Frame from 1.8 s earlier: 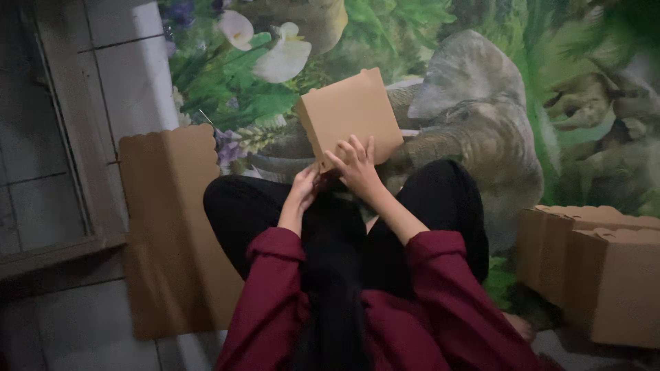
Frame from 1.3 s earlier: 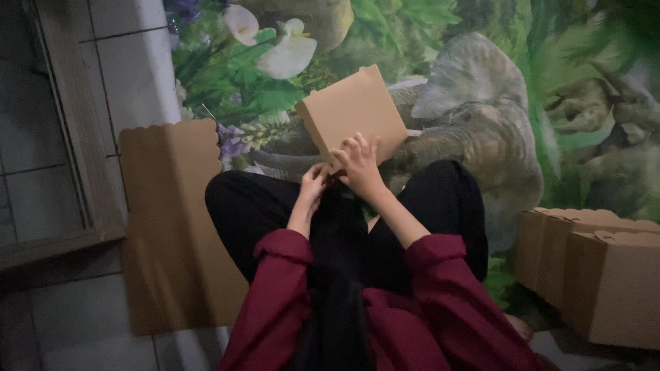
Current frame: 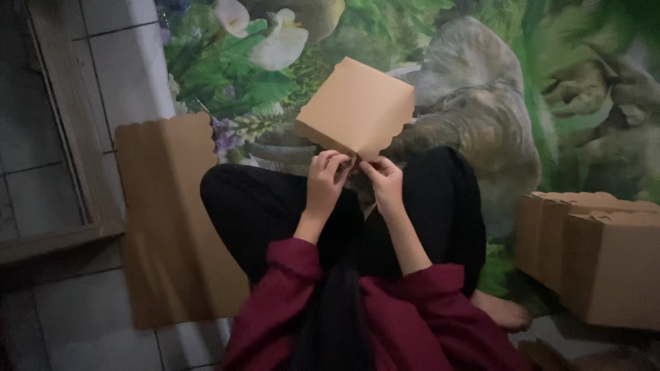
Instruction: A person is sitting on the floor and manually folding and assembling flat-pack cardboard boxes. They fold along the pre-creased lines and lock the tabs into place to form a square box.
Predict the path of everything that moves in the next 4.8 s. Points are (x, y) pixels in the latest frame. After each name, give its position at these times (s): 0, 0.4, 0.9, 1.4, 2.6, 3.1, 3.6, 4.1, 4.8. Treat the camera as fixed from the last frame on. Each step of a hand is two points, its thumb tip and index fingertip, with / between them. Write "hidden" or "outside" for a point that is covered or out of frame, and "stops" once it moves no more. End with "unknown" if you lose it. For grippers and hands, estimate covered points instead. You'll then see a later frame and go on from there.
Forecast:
folded brown cardboard box: (357, 107) (360, 107) (358, 109) (357, 107) (341, 116) (345, 116) (339, 120) (344, 120) (344, 118)
left hand: (348, 165)/(346, 160) (350, 157)/(352, 157) (352, 161)/(351, 155) (344, 151)/(350, 154) (325, 167)/(318, 163) (319, 160)/(313, 154) (310, 161)/(307, 157) (316, 159)/(313, 152) (311, 157)/(309, 151)
right hand: (357, 162)/(362, 159) (361, 160)/(366, 157) (355, 162)/(359, 163) (354, 164)/(360, 166) (380, 113)/(392, 103) (385, 120)/(392, 115) (377, 129)/(383, 123) (381, 128)/(387, 120) (383, 125)/(394, 109)

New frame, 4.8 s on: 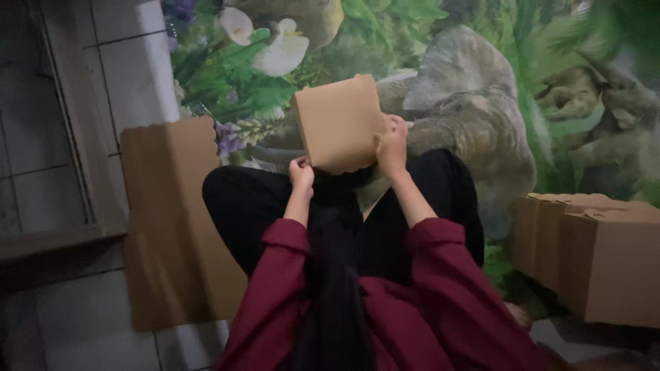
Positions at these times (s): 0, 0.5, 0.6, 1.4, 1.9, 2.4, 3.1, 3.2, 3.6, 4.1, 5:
folded brown cardboard box: (338, 124) (340, 123) (337, 122) (334, 116) (336, 110) (335, 109) (335, 111) (335, 108) (335, 105) stops
left hand: (306, 162)/(305, 157) (307, 163)/(305, 161) (308, 163)/(306, 163) (337, 156)/(343, 130) (336, 143)/(346, 126) (336, 145)/(342, 126) (307, 155)/(298, 139) (304, 153)/(299, 141) (305, 148)/(297, 152) (282, 144)/(281, 131) (293, 153)/(288, 133)
right hand: (375, 130)/(385, 114) (347, 153)/(336, 142) (347, 151)/(335, 142) (381, 156)/(367, 127) (388, 145)/(378, 124) (371, 150)/(387, 123) (370, 149)/(368, 131) (369, 146)/(367, 129) (373, 144)/(376, 127) (376, 149)/(389, 132) (386, 130)/(383, 129)

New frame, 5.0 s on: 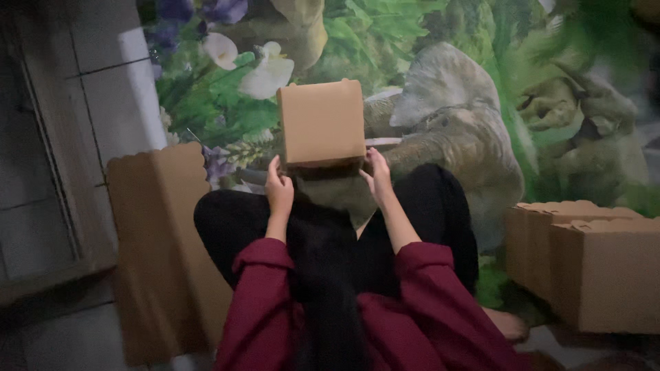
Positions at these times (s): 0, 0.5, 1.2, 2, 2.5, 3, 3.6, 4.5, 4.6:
folded brown cardboard box: (322, 124) (325, 136) (317, 142) (316, 140) stops
left hand: (283, 176)/(277, 155) (284, 188)/(287, 175) (284, 169)/(274, 174) (300, 171)/(285, 167) (291, 166)/(283, 166) (282, 167)/(278, 167) (282, 171)/(271, 172) (324, 179)/(321, 184) (322, 178)/(319, 181)
right hand: (374, 149)/(372, 147) (364, 160)/(367, 156) (356, 172)/(360, 154) (355, 166)/(365, 151) (366, 155)/(364, 147) (355, 168)/(355, 163) (342, 178)/(346, 169) (343, 184)/(353, 166) (342, 186)/(354, 167)

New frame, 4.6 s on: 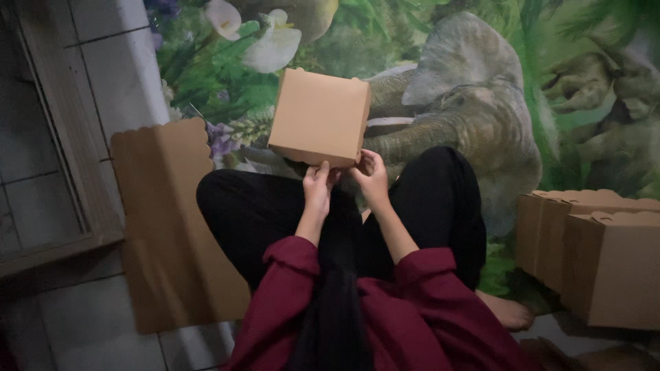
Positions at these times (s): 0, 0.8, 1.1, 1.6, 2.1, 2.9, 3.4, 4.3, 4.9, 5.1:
folded brown cardboard box: (320, 117) (320, 117) (320, 116) (316, 116) (317, 113) (312, 114) (316, 114) (315, 109) (319, 105) (329, 106)
left hand: (328, 160)/(325, 163) (300, 167)/(286, 173) (272, 124)/(261, 126) (287, 139)/(275, 140) (292, 138)/(280, 139) (299, 152)/(280, 150) (299, 152)/(282, 149) (303, 159)/(281, 148) (293, 151)/(287, 151) (301, 152)/(291, 149)
right hand: (349, 169)/(362, 149) (356, 156)/(358, 150) (353, 157)/(357, 151) (359, 146)/(374, 127) (329, 172)/(366, 116) (343, 156)/(361, 115) (364, 137)/(368, 127) (353, 151)/(356, 122) (350, 138)/(363, 120) (355, 133)/(367, 128)

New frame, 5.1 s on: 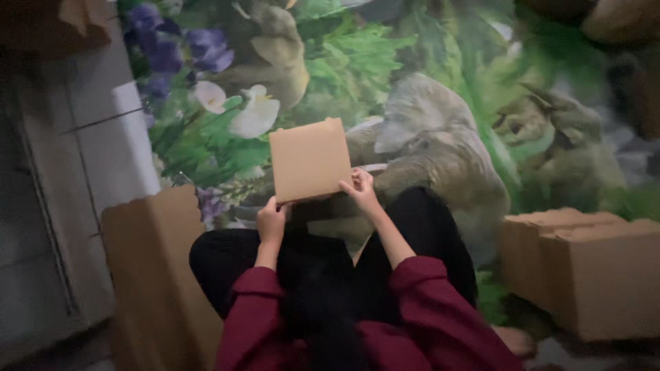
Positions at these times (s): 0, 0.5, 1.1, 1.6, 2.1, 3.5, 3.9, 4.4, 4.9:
folded brown cardboard box: (310, 161) (413, 137) (540, 176) (525, 181) stops
flat scalloped cardboard box blank: (161, 289) (161, 289) (161, 289) (161, 289) (161, 289) (150, 322) (131, 337) (118, 322) (185, 297)
left hand: (288, 204)/(279, 203) (301, 191)/(293, 184) (297, 200)/(290, 195) (291, 207)/(288, 200) (171, 262)/(166, 264) (225, 335)/(219, 338) (153, 365)/(160, 366) (150, 313)/(155, 306) (236, 275)/(221, 254)
right hand: (336, 181)/(347, 176) (427, 169)/(432, 176) (537, 198)/(514, 208) (520, 215)/(506, 217) (477, 209)/(467, 210) (341, 213)/(338, 206) (336, 214)/(334, 207) (260, 342)/(236, 301) (267, 282)/(268, 257)

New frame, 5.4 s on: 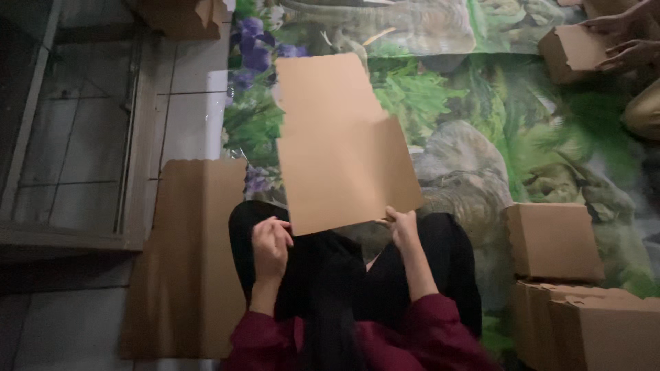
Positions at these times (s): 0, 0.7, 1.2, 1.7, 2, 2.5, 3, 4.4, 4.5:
flat scalloped cardboard box blank: (340, 146) (361, 146) (359, 143) (358, 140) (362, 143) (382, 89) (359, 150) (353, 146) (352, 145)
left hand: (279, 224)/(288, 230) (309, 216)/(313, 205) (319, 217)/(315, 204) (326, 214)/(319, 207) (325, 211)/(319, 206) (311, 200)/(312, 199) (313, 205)/(299, 202) (321, 219)/(315, 207) (322, 218)/(315, 206)
right hand: (383, 204)/(386, 209) (391, 213)/(412, 210) (384, 220)/(398, 208) (379, 217)/(391, 208) (377, 204)/(380, 214) (412, 140)/(406, 115) (363, 229)/(345, 211) (403, 217)/(404, 200) (403, 217)/(403, 200)

